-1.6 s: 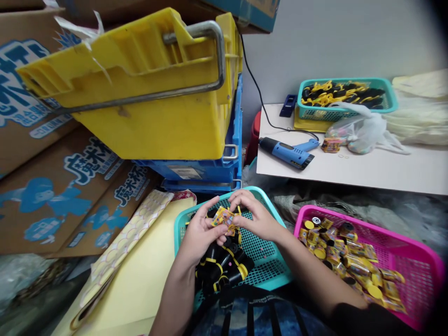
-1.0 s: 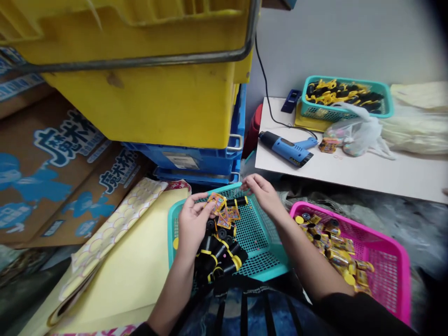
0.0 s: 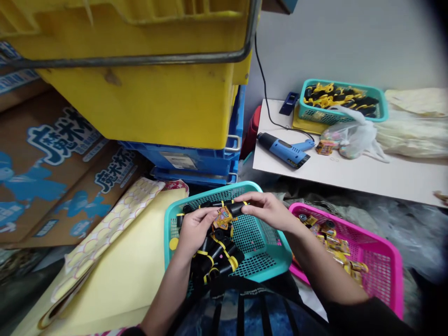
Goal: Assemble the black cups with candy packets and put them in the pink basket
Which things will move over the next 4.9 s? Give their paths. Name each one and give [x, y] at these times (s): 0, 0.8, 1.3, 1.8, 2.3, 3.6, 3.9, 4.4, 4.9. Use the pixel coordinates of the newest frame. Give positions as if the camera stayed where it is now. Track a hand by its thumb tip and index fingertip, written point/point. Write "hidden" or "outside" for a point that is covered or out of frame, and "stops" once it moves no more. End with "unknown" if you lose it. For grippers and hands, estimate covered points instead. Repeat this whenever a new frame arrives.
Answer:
black cup with yellow lid: [238, 208] [248, 215] [251, 224] hidden hidden hidden hidden hidden hidden
orange printed candy packet: [223, 216] [237, 217] [242, 225] hidden hidden hidden hidden hidden hidden
black cup with yellow lid: hidden hidden hidden hidden hidden [244, 201] [240, 206] [237, 206] [232, 215]
left hand: [217, 211]/[221, 209] [250, 224]/[243, 211] [258, 229]/[254, 218] [225, 216]/[226, 217] [222, 211]/[221, 204] [218, 209]/[219, 206] [219, 210]/[222, 204] [226, 212]/[226, 201] [239, 220]/[234, 207]
right hand: [241, 211]/[234, 202] [255, 211]/[240, 211] [256, 219]/[243, 211] [277, 213]/[274, 210] [225, 200]/[236, 207] [250, 208]/[246, 193] [245, 211]/[242, 199] [240, 212]/[239, 199] [241, 208]/[227, 202]

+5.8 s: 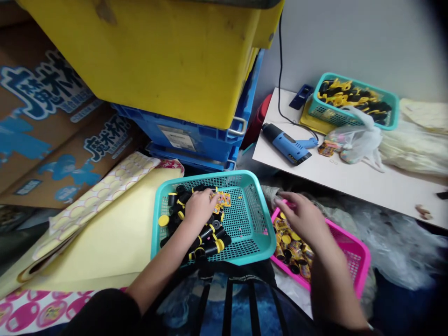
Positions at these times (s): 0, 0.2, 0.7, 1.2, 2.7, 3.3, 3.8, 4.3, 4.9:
black cup with yellow lid: hidden hidden hidden [236, 193] [232, 201] [233, 206] hidden hidden hidden
orange printed candy packet: hidden [217, 197] [195, 192] [214, 197] [224, 202] [227, 206] hidden hidden hidden
left hand: [217, 197]/[214, 197] [215, 199]/[216, 193] [193, 196]/[193, 196] [211, 197]/[208, 193] [234, 208]/[230, 196] [239, 214]/[239, 203] [210, 197]/[207, 196] [193, 196]/[193, 198] [194, 196]/[192, 198]
right hand: [274, 203]/[274, 199] [227, 187]/[227, 188] [204, 188]/[215, 191] [239, 198]/[238, 188] [239, 207]/[237, 195] [242, 200]/[233, 195] [282, 206]/[282, 201] [225, 198]/[222, 197] [199, 190]/[199, 191]

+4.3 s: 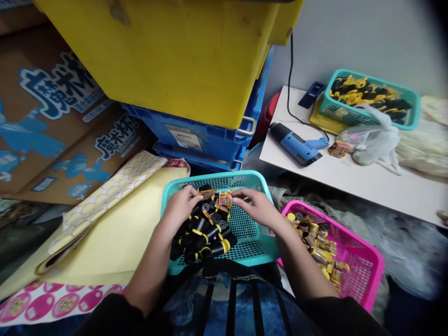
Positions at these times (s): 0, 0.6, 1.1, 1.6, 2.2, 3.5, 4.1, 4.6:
black cup with yellow lid: hidden hidden hidden [207, 196] [222, 195] [222, 201] [238, 213] [241, 214]
orange printed candy packet: [206, 194] [203, 195] [176, 186] [180, 192] [210, 194] [216, 203] [233, 214] [236, 215]
left hand: [200, 196]/[200, 198] [202, 196]/[200, 199] [177, 187]/[173, 184] [177, 193]/[181, 190] [207, 194]/[210, 189] [230, 210]/[225, 196] [228, 214]/[232, 208] [231, 213]/[237, 210]
right hand: [232, 199]/[229, 198] [207, 190]/[207, 191] [189, 206]/[186, 209] [203, 205]/[200, 194] [227, 193]/[226, 191] [233, 196]/[215, 190] [255, 212]/[227, 196] [257, 216]/[231, 198]

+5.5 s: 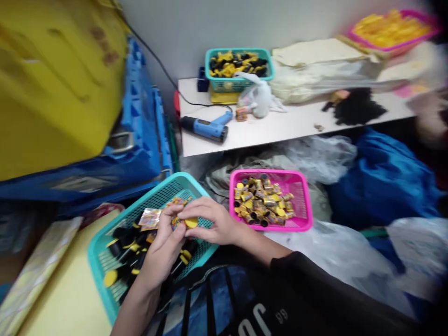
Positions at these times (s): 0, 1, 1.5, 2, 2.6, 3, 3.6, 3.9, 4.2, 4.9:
black cup with yellow lid: hidden hidden hidden hidden hidden [120, 244] [118, 253] [116, 252] [95, 265] [114, 265]
orange printed candy packet: hidden hidden [128, 237] [115, 232] [79, 262] [101, 274] [91, 269] [92, 266] [90, 269] [108, 270]
left hand: [182, 220]/[181, 207] [122, 271]/[115, 259] [130, 242]/[133, 232] [122, 239]/[118, 222] [66, 269]/[80, 261] [90, 274]/[104, 263] [74, 270]/[98, 252] [73, 267]/[100, 251] [93, 275]/[92, 257] [115, 269]/[118, 254]
right hand: [185, 235]/[177, 221] [150, 250]/[152, 243] [130, 237]/[149, 238] [110, 235]/[118, 235] [125, 283]/[118, 288] [120, 254]/[127, 236] [117, 259]/[124, 244] [113, 255]/[123, 243] [103, 270]/[107, 248] [109, 260]/[119, 249]

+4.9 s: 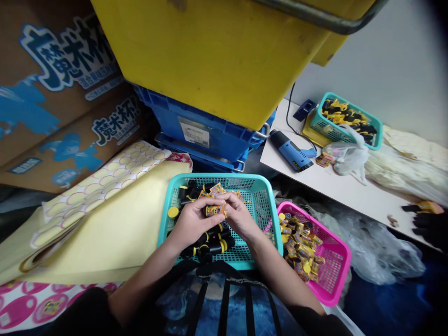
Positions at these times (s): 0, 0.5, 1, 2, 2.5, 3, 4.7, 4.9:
black cup with yellow lid: [218, 211] [230, 211] hidden hidden hidden hidden hidden hidden
black cup with yellow lid: hidden hidden hidden [221, 214] [230, 196] [226, 197] [233, 202] [235, 198]
yellow printed candy packet: hidden hidden hidden hidden [200, 193] [202, 193] [174, 195] [174, 195]
left hand: [224, 215]/[223, 204] [223, 207]/[222, 188] [205, 201]/[207, 195] unknown
right hand: [224, 206]/[215, 199] [233, 222]/[236, 205] [241, 209]/[241, 203] [215, 221]/[212, 213] [216, 195]/[216, 191] [219, 185]/[216, 183] [228, 190]/[220, 192] [218, 195]/[220, 202]

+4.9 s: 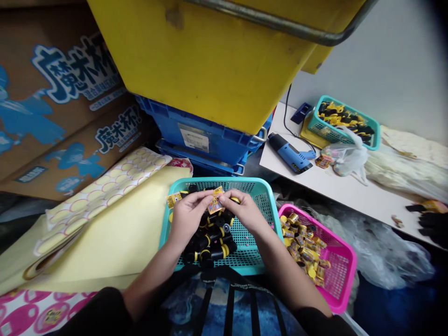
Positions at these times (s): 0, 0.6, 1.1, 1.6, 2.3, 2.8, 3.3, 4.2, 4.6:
black cup with yellow lid: [234, 201] [234, 202] [235, 197] [231, 202] [224, 212] [224, 213] [226, 213] [225, 219] [226, 217]
orange printed candy packet: [216, 200] [217, 198] [218, 197] [219, 200] [214, 212] [215, 213] [219, 214] stops
left hand: [214, 197]/[214, 191] [215, 196]/[213, 194] [215, 199]/[216, 192] [219, 203]/[220, 195] [228, 219]/[226, 206] [229, 219]/[228, 207] [219, 213]/[225, 203] [234, 227]/[234, 215] [239, 222]/[237, 211]
right hand: [218, 198]/[220, 205] [236, 191]/[232, 197] [238, 199]/[235, 190] [231, 210]/[228, 197] [233, 209]/[219, 202] [230, 210]/[221, 205] [237, 209]/[222, 202] [237, 216]/[223, 203] [238, 211]/[225, 203]

